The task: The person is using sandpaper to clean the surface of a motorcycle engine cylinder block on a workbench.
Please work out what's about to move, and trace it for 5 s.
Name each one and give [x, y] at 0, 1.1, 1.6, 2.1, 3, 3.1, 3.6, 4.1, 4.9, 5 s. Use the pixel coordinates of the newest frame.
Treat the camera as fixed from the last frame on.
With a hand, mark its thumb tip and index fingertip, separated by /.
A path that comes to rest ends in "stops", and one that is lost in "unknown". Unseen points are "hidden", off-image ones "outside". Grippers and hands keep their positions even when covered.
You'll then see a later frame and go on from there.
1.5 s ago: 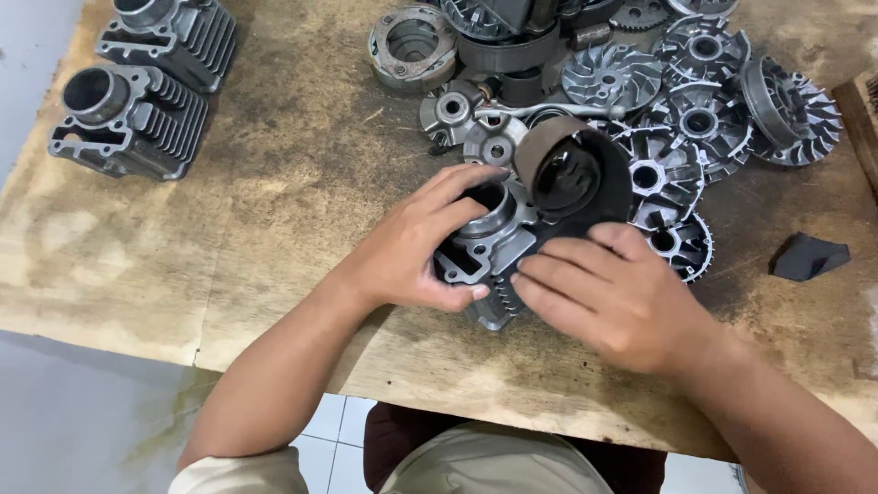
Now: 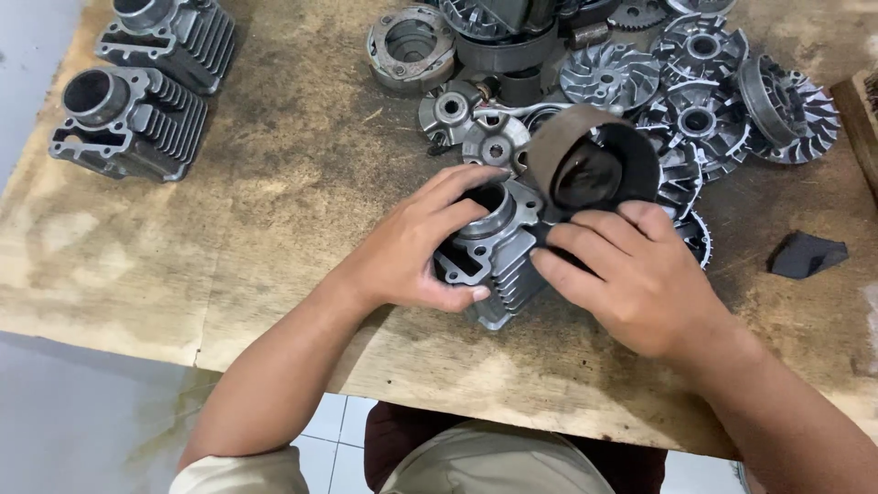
curled roll of black sandpaper: [594, 181] [598, 178] [648, 143] [613, 160] [582, 187] [595, 184] [581, 197] [594, 186] [584, 203] [579, 200]
right hand: [559, 279]/[540, 247] [545, 266]/[531, 250] [591, 234]/[575, 212] [568, 257]/[555, 235] [544, 276]/[519, 263] [551, 284]/[530, 255] [540, 302]/[516, 277] [569, 291]/[534, 258] [535, 313]/[513, 288] [538, 286]/[511, 280]

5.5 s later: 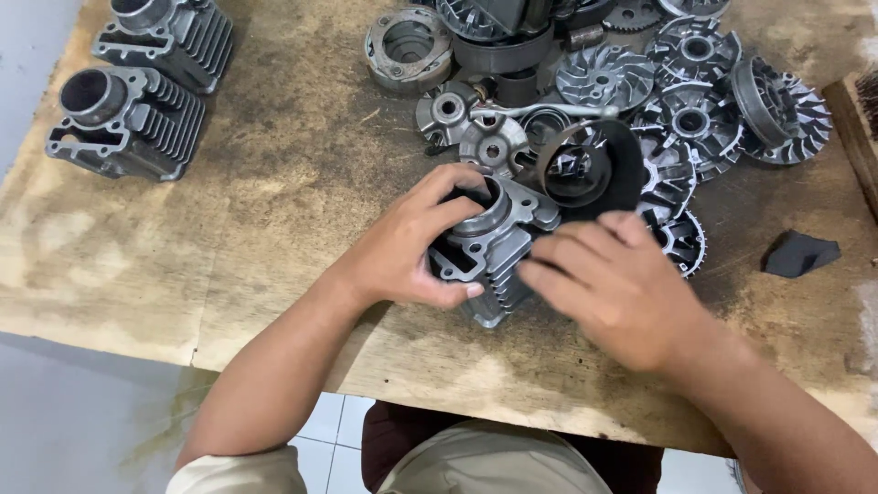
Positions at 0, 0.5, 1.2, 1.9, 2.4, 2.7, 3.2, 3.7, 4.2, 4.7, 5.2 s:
curled roll of black sandpaper: [591, 188] [570, 197] [578, 196] [582, 186] [599, 186] [608, 170] [607, 167] [639, 155] [576, 187] [597, 178] [593, 206]
left hand: [473, 292]/[486, 222] [470, 292]/[484, 223] [473, 293]/[484, 222] [472, 294]/[487, 223] [470, 295]/[484, 224] [468, 291]/[484, 220] [468, 289]/[479, 218] [464, 281]/[480, 211] [469, 288]/[480, 219] [470, 292]/[484, 219] [460, 265]/[479, 200]
right hand: [540, 271]/[517, 259] [537, 285]/[509, 277] [539, 287]/[514, 277] [557, 274]/[528, 259] [556, 270]/[529, 257] [588, 260]/[555, 235] [581, 258]/[553, 241] [604, 247]/[581, 221] [553, 293]/[529, 272] [594, 271]/[553, 250] [572, 272]/[557, 269]

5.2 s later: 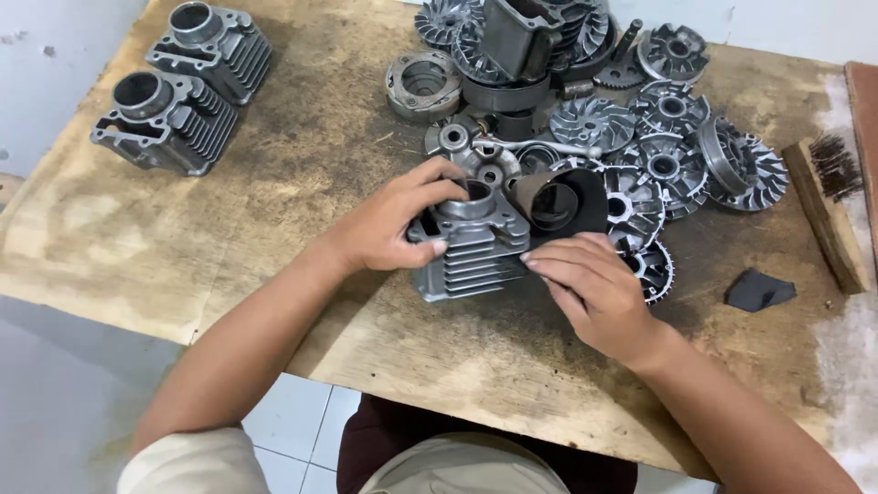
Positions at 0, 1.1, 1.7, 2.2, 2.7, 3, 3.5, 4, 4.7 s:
curled roll of black sandpaper: [562, 213] [547, 215] [560, 218] [550, 221] [555, 210] [543, 215] [573, 204] [593, 199] [551, 204]
left hand: [443, 255]/[465, 202] [438, 242]/[462, 197] [443, 246]/[465, 204] [448, 253]/[467, 206] [446, 257]/[468, 210] [444, 254]/[466, 209] [440, 249]/[464, 207] [434, 236]/[460, 198] [435, 238]/[460, 201]
right hand: [542, 271]/[528, 267] [482, 300]/[461, 291] [493, 285]/[474, 285] [486, 311]/[473, 301] [515, 291]/[501, 278] [495, 294]/[480, 291] [557, 267]/[528, 265] [583, 281]/[548, 263] [515, 285]/[503, 270]

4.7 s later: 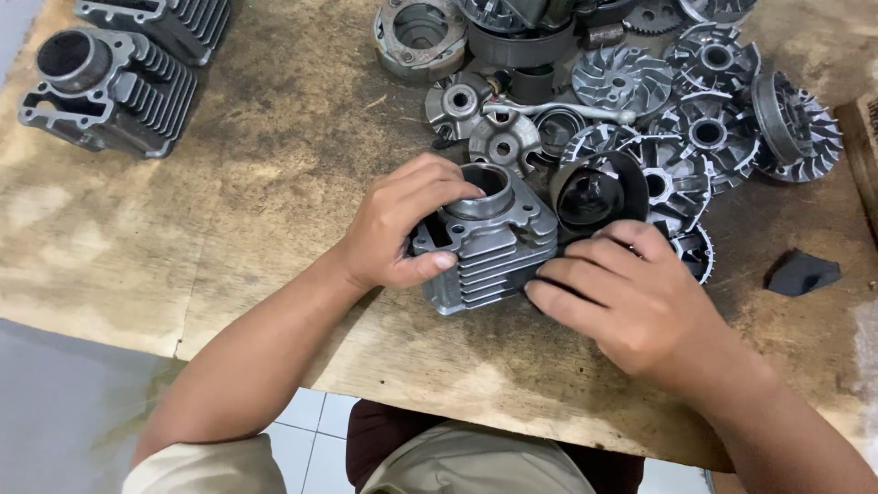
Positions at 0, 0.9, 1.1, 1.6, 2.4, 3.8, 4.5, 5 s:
curled roll of black sandpaper: [597, 206] [591, 227] [592, 213] [592, 228] [594, 223] [597, 223] [646, 207] [602, 214]
right hand: [551, 304]/[536, 284] [509, 330]/[483, 313] [538, 315]/[520, 293] [511, 329]/[495, 312] [512, 314]/[490, 305] [524, 329]/[503, 307] [628, 298]/[583, 280] [554, 295]/[531, 286]

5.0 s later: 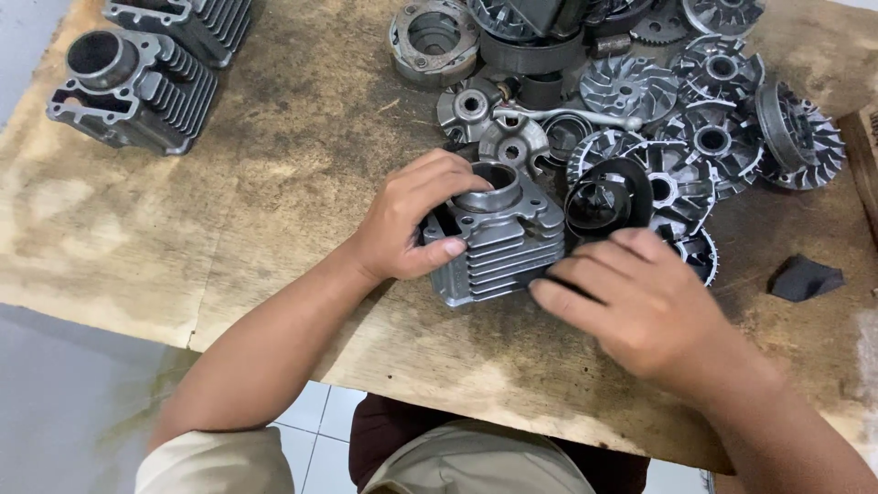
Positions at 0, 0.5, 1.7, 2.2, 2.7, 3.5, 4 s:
curled roll of black sandpaper: [605, 210] [597, 226] [599, 220] [604, 217] [599, 227] [602, 228] [628, 215]
right hand: [557, 289]/[535, 280] [519, 321]/[500, 304] [529, 312]/[511, 296] [543, 308]/[525, 286] [531, 319]/[510, 299] [541, 320]/[520, 310] [617, 282]/[580, 275]

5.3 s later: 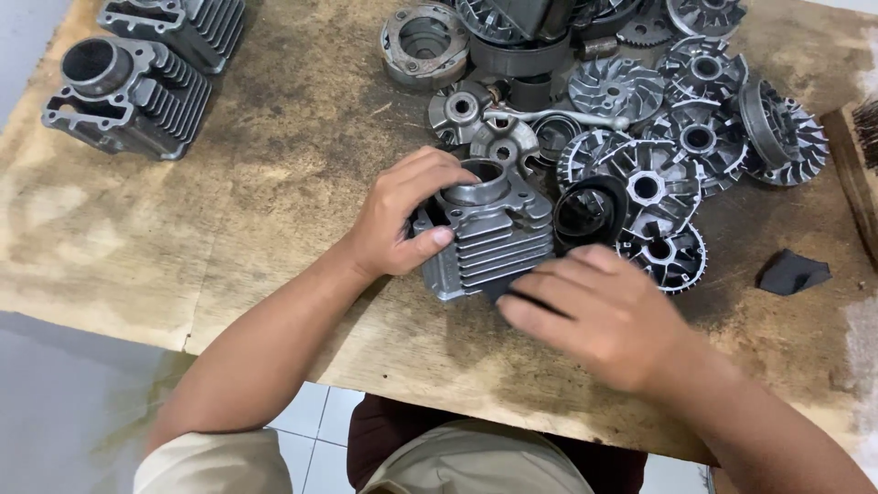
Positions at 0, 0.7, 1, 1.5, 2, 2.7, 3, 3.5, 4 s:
curled roll of black sandpaper: [586, 224] [591, 223] [595, 220] [587, 246] [585, 245] [584, 247] [586, 251] [587, 239] [594, 222]
left hand: [453, 231]/[476, 186] [453, 235]/[476, 189] [454, 240]/[475, 191] [447, 249]/[474, 190] [446, 249]/[473, 189] [446, 239]/[471, 185] [451, 243]/[473, 186] [450, 247]/[474, 187] [454, 239]/[477, 187]
right hand: [520, 297]/[499, 295] [533, 290]/[511, 288] [565, 305]/[537, 281] [510, 325]/[479, 310] [509, 314]/[490, 301] [498, 337]/[484, 313] [501, 336]/[489, 314] [514, 309]/[500, 295] [568, 286]/[549, 279]

